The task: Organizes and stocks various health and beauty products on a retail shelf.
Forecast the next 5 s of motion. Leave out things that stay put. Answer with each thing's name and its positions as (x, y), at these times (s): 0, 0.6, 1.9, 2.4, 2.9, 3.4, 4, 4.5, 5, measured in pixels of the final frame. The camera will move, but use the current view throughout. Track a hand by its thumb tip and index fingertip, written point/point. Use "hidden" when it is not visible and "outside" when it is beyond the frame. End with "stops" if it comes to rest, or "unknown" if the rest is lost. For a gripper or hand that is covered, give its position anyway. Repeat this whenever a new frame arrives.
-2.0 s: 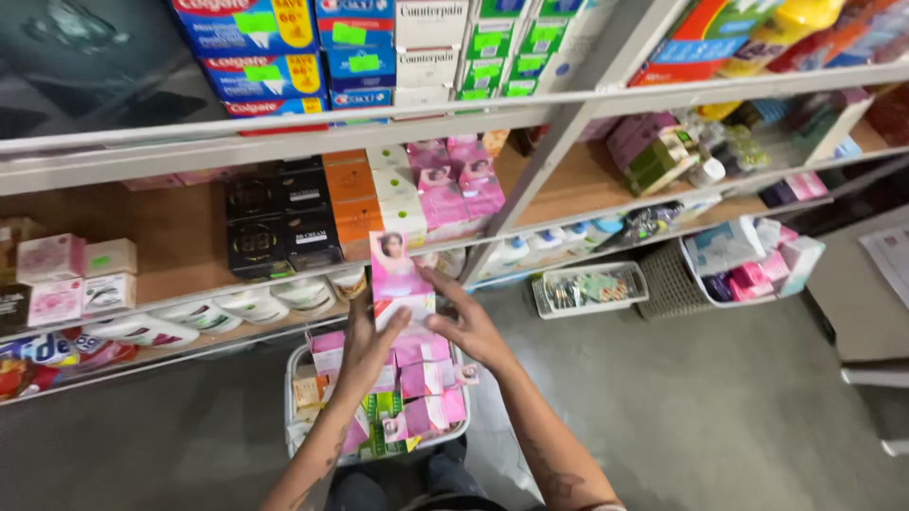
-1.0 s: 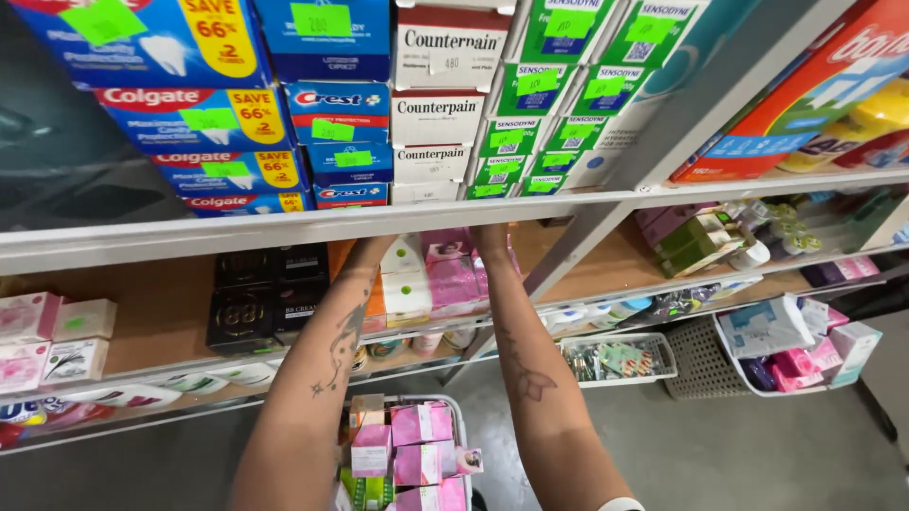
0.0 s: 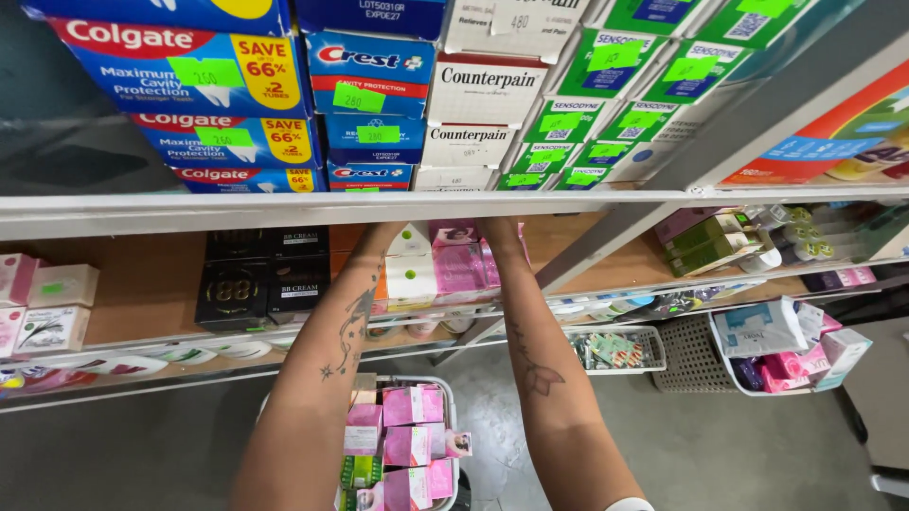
pink cream box with portrait tab: (314, 491) (314, 491) (314, 491) (314, 491) (314, 491) (331, 436) (398, 294) (450, 229) (451, 226)
left hand: (421, 190)/(412, 165) (430, 191)/(421, 164) (413, 198)/(412, 187) (352, 418)/(354, 418) (361, 509)/outside (350, 461)/(310, 439) (405, 332)/(361, 281) (445, 236)/(411, 196) (429, 217)/(428, 208)
right hand: (480, 199)/(483, 196) (488, 200)/(486, 181) (495, 200)/(494, 187) (412, 434)/(406, 418) (370, 423)/(363, 407) (367, 415)/(359, 414) (460, 317)/(495, 277) (481, 228)/(503, 187) (487, 211)/(493, 197)

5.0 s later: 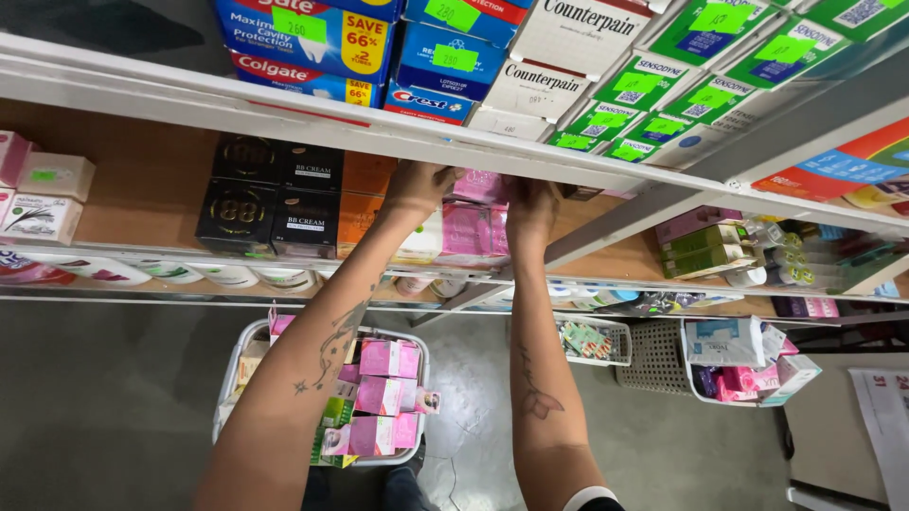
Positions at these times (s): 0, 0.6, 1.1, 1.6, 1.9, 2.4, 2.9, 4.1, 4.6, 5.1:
left hand: (462, 170)/(462, 161) (463, 177)/(450, 154) (461, 243)/(457, 218) (453, 255)/(455, 232) (457, 258)/(454, 231) (462, 262)/(458, 234) (480, 260)/(502, 236) (482, 271)/(493, 243) (287, 388)/(287, 393) (279, 423)/(253, 415)
right hand: (515, 178)/(524, 165) (503, 175)/(509, 162) (494, 246)/(512, 215) (566, 251)/(568, 245) (522, 239)/(530, 215) (534, 230)/(540, 209) (532, 200)/(529, 188) (547, 207)/(542, 195) (389, 388)/(381, 386) (292, 430)/(270, 399)

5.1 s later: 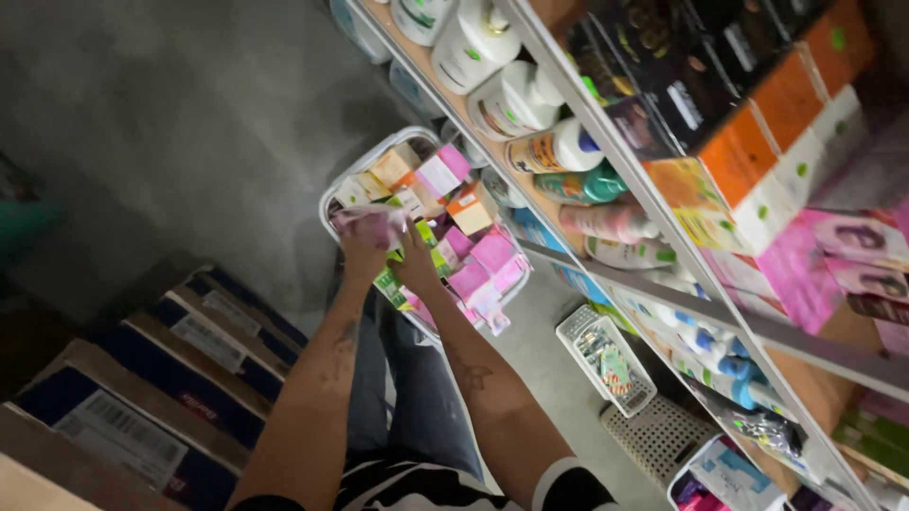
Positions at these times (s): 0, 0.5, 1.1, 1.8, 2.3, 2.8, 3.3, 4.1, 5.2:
pink cream box with portrait tab: (371, 229) (409, 242) (743, 333) (806, 294) (816, 290) (822, 268) stops
pink cream box with portrait tab: (498, 310) (498, 310) (498, 310) (498, 310) (498, 310) (498, 310) (498, 310) (579, 360) (728, 397)
left hand: (385, 240)/(372, 215) (400, 244)/(393, 224) (747, 341)/(770, 303) (791, 287)/(801, 257) (794, 303)/(808, 255) (669, 288)/(667, 280) (423, 313)/(417, 307) (593, 351)/(615, 339) (741, 442)/(766, 363)
right hand: (393, 256)/(401, 218) (418, 245)/(446, 225) (700, 354)/(785, 350) (784, 320)/(827, 320) (778, 320)/(815, 319) (676, 349)/(709, 350) (416, 287)/(424, 276) (637, 405)/(619, 378) (711, 444)/(745, 399)

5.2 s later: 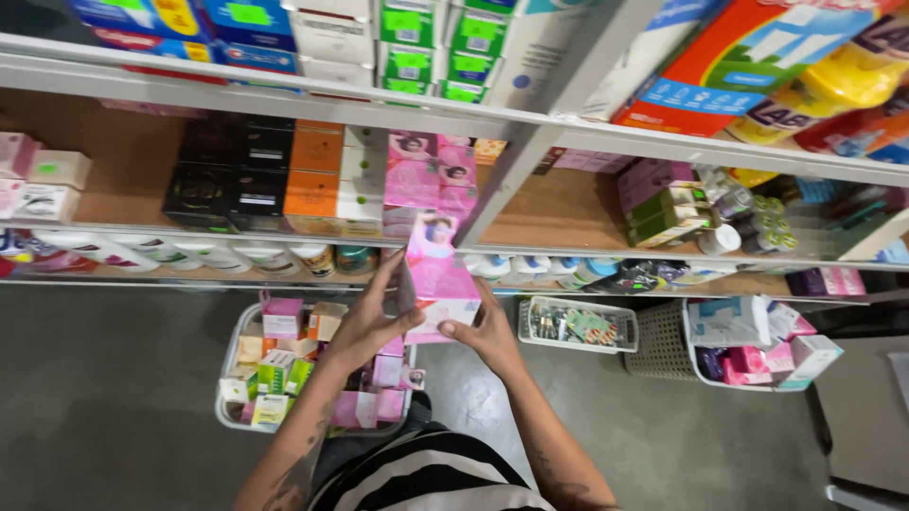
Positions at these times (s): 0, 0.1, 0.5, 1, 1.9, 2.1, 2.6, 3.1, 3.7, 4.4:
pink cream box with portrait tab: (438, 288) (415, 276) (313, 187) (344, 119) hidden hidden hidden hidden hidden hidden
left hand: (422, 309)/(404, 252) (400, 309)/(381, 245) (307, 213)/(283, 165) (345, 106)/(332, 86) (378, 101)/(382, 96) (379, 106)/(384, 98) (380, 110)/(386, 103) (384, 114)/(388, 103) (269, 296)/(271, 296) (321, 421)/(321, 424)
right hand: (439, 326)/(452, 278) (418, 314)/(431, 265) (411, 196)/(423, 164) (446, 113)/(442, 118) (466, 119)/(468, 117) (463, 119)/(463, 121) (463, 119)/(465, 119) (464, 123)/(469, 122) (356, 307)/(354, 301) (356, 425)/(370, 404)

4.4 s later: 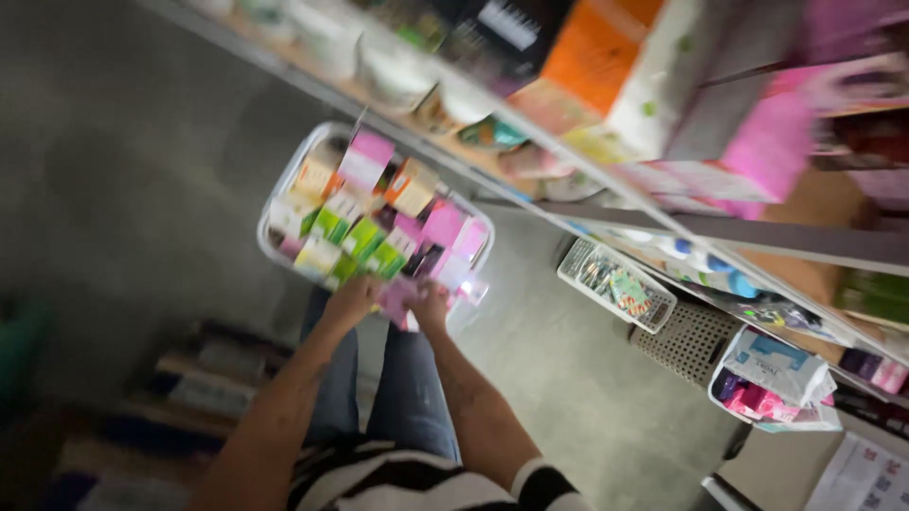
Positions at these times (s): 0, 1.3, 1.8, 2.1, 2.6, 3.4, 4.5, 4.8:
pink cream box with portrait tab: (753, 135) (753, 135) (753, 135) (753, 135) (753, 135) (733, 132) (756, 131) (758, 122)
pink cream box with portrait tab: (399, 298) (706, 33) (698, 48) (730, 48) hidden hidden hidden hidden
left hand: (374, 289)/(371, 289) outside outside outside (754, 24)/(727, 5) (779, 25)/(718, 18) (693, 161)/(729, 79) (677, 159)/(721, 78)
right hand: (403, 301)/(422, 284) (784, 160)/(864, 124) (774, 166)/(845, 131) (777, 170)/(853, 133) (766, 164)/(857, 115) (754, 152)/(827, 95) (722, 223)/(784, 175) (707, 224)/(780, 184)

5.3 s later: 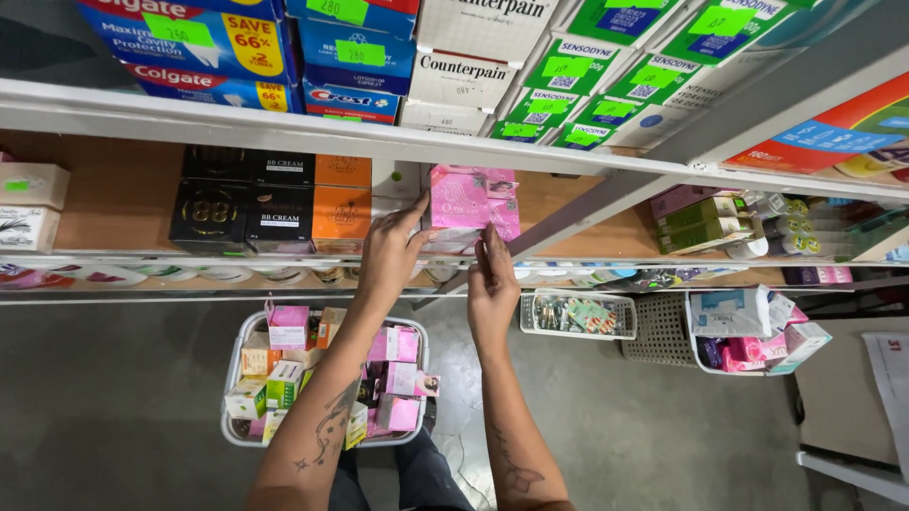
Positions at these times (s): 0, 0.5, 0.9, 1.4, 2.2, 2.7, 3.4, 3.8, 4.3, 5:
pink cream box with portrait tab: (391, 345) (391, 345) (391, 345) (391, 345) (391, 345) (375, 344) (415, 378) (554, 333) (586, 204) (510, 176)
left hand: (434, 235)/(427, 189) (436, 236)/(424, 191) (440, 241)/(423, 196) (442, 242)/(420, 205) (350, 289)/(342, 287) (338, 437)/(340, 436) (419, 367)/(413, 349) (534, 318)/(525, 299) (485, 249)/(507, 204) (485, 232)/(485, 212)
right hand: (477, 267)/(491, 227) (475, 280)/(487, 241) (523, 293)/(524, 260) (519, 268)/(516, 236) (491, 320)/(490, 305) (385, 354)/(381, 335) (450, 364)/(437, 355) (548, 380)/(573, 299) (557, 230)/(605, 196) (528, 197)/(537, 177)

